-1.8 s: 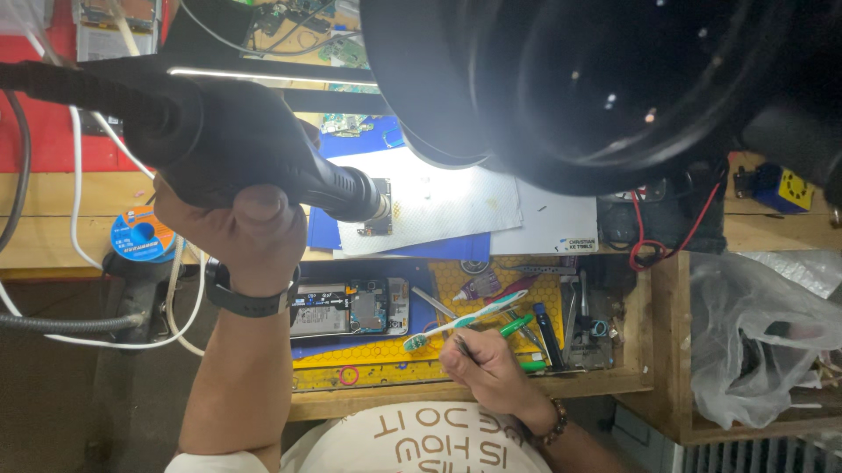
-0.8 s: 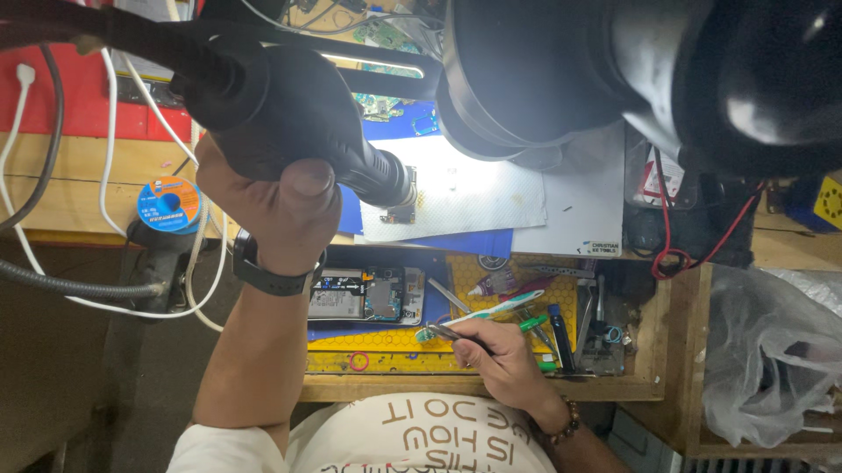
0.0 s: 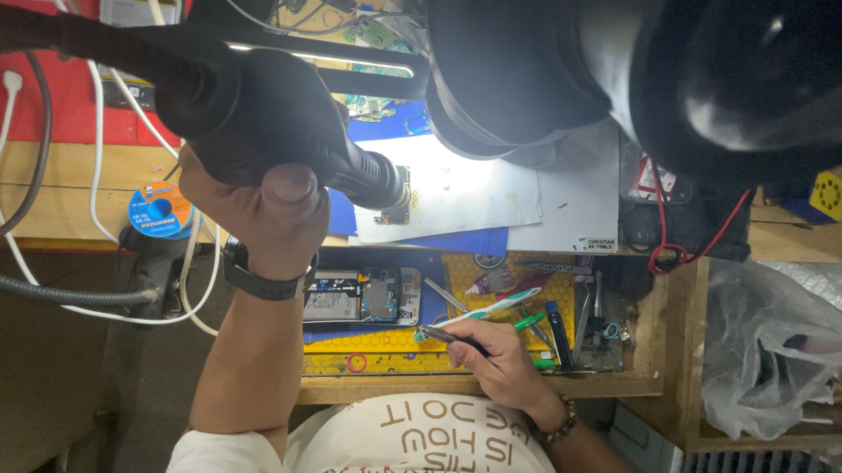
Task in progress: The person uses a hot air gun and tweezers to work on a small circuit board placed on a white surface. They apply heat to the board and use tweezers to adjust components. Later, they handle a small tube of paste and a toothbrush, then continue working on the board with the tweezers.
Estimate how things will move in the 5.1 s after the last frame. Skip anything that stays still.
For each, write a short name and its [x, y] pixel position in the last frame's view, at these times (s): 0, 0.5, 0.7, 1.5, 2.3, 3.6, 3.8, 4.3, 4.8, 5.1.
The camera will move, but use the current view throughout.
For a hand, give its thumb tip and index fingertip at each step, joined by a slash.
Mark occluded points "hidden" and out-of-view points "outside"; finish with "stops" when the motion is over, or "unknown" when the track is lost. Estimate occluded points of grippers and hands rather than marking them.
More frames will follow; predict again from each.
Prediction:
metal tweezers: [455, 339] [454, 339] [453, 340] [458, 333] [463, 205] [451, 204] stops
left hand: [296, 190]/[276, 105] [296, 191]/[279, 112] [295, 194]/[280, 112] [299, 185]/[295, 124] [300, 175]/[286, 109] [312, 168]/[301, 116] [313, 167]/[301, 112] [314, 166]/[297, 111] [312, 164]/[299, 112] [310, 166]/[293, 108]
right hand: [451, 345]/[440, 335] [448, 347]/[439, 338] [448, 348]/[438, 337] [453, 337]/[446, 326] [473, 214]/[475, 207] [462, 211]/[459, 207] stops

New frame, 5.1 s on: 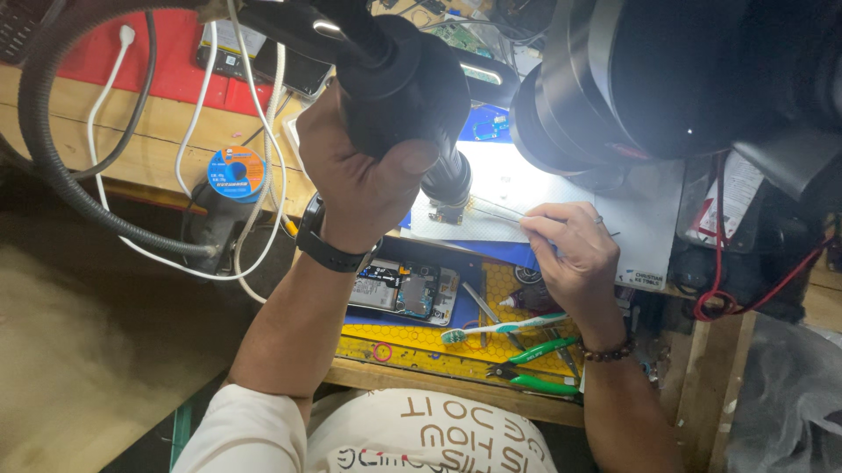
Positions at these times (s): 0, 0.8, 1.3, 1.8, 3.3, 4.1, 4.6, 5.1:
black hot air gun: [408, 101] [408, 98] [405, 94] [406, 93] [402, 88] stops
left hand: [433, 161]/[415, 103] [433, 148]/[413, 93] [428, 148]/[412, 85] [431, 145]/[411, 90] [430, 141]/[407, 82] [429, 141]/[407, 81] [427, 142]/[405, 75] [424, 141]/[406, 83]
right hand: [527, 226]/[527, 222] [520, 225]/[522, 219] [522, 224]/[523, 218] [519, 222]/[521, 215] [525, 215]/[527, 208] [519, 214]/[522, 203] [518, 212]/[520, 204] [523, 209]/[526, 201]

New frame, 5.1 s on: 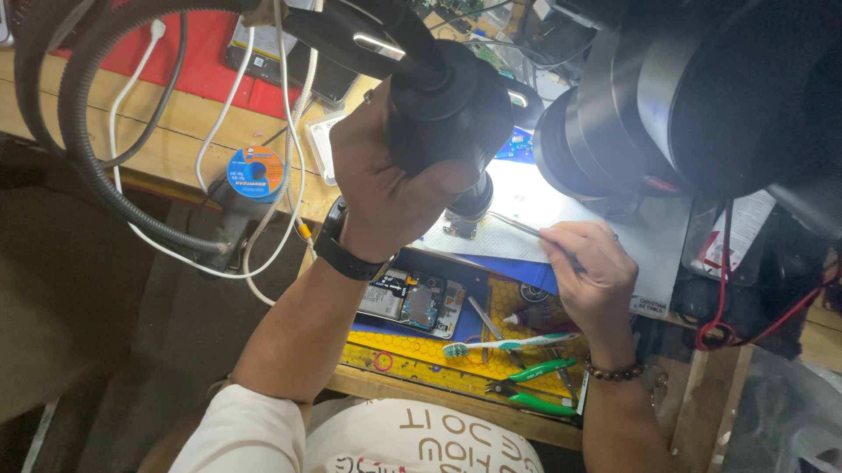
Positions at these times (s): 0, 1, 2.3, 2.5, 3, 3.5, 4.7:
metal tweezers: [538, 234] [687, 267] [534, 237] stops
left hand: [472, 176]/[453, 115] [475, 187]/[453, 97] [469, 178]/[447, 74] [469, 176]/[443, 69] [466, 176]/[442, 65] [463, 175]/[442, 69] [462, 170]/[442, 73]
right hand: [543, 238]/[548, 231] [677, 278]/[683, 264] [541, 243]/[548, 237] stops

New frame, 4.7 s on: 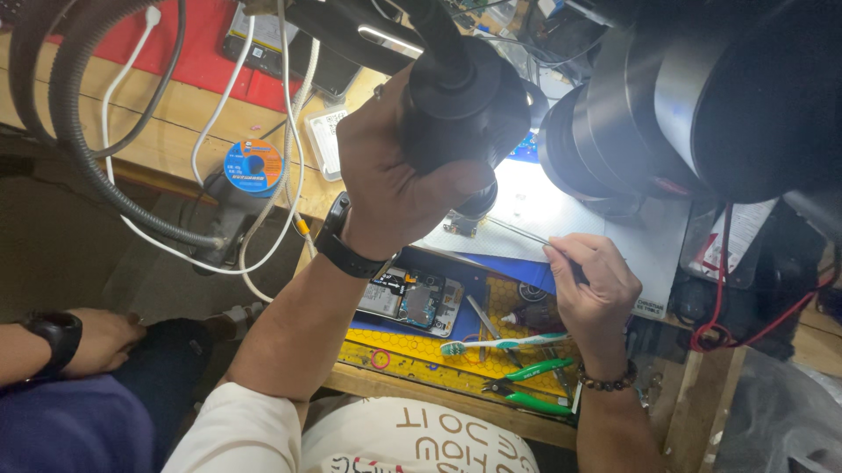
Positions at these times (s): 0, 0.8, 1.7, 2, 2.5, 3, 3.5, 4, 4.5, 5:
black hot air gun: [463, 117] [460, 113] [457, 113] [458, 110] [456, 109] [458, 110] [457, 113] [449, 131] [466, 143] [452, 144]
metal tweezers: [542, 240] [540, 241] [539, 240] [540, 239] [540, 240] [540, 240] [539, 241] [560, 244] [571, 253] [566, 255]
left hand: [485, 176]/[462, 74] [482, 170]/[466, 80] [481, 171]/[459, 74] [484, 167]/[462, 79] [481, 167]/[459, 79] [483, 167]/[459, 83] [483, 171]/[462, 93] [479, 188]/[458, 128] [476, 224]/[452, 114] [468, 224]/[448, 121]
right hand: [548, 246]/[555, 242] [546, 246]/[552, 242] [545, 244]/[551, 240] [546, 244]/[552, 240] [547, 245]/[554, 241] [545, 245]/[552, 241] [546, 247]/[552, 243] [569, 251]/[577, 247] [577, 261]/[585, 253] [568, 262]/[580, 253]

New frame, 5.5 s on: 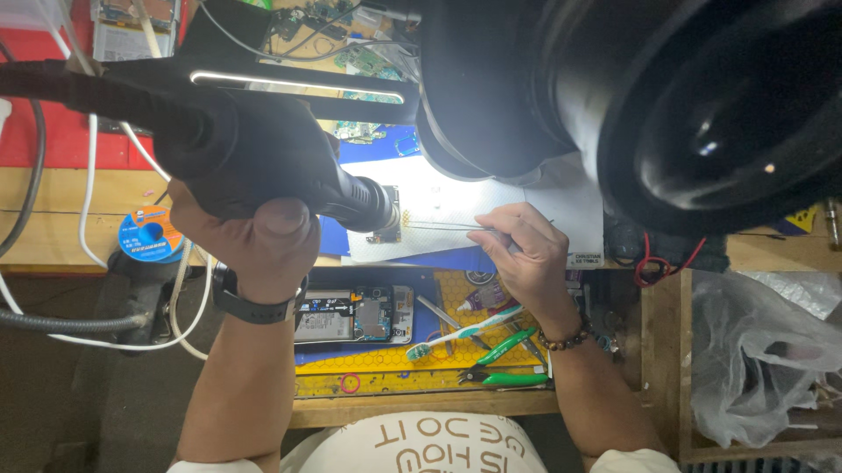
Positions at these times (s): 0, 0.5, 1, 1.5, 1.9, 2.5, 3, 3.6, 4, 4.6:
black hot air gun: [261, 155] [276, 145] [275, 142] [280, 145] [319, 159] [319, 157] [320, 153] [318, 150] stops
metal tweezers: [467, 227] [460, 219] [453, 219] [468, 205] [464, 209] [457, 212] stops
left hand: [290, 225]/[263, 127] [312, 206]/[290, 145] [317, 194]/[277, 120] [325, 199]/[279, 94] [368, 223]/[286, 105] [374, 219]/[283, 106] [372, 217]/[285, 106] [370, 219]/[278, 107] [369, 213]/[276, 99] [368, 214]/[270, 99]
right hand: [471, 233]/[480, 221] [469, 225]/[477, 216] [463, 223]/[467, 216] [479, 211]/[483, 204] [476, 212]/[480, 206] [467, 214]/[471, 209] stops

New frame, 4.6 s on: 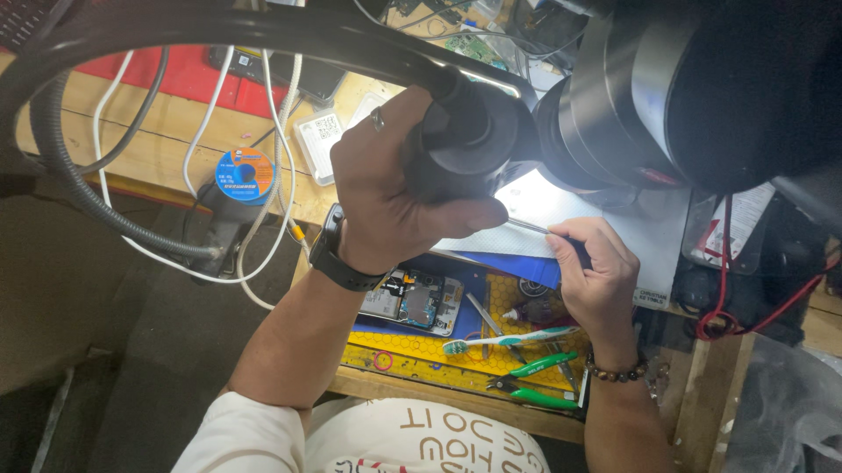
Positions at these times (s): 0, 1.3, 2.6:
left hand: [498, 221]/[439, 87] [502, 215]/[459, 108] [500, 209]/[465, 125]

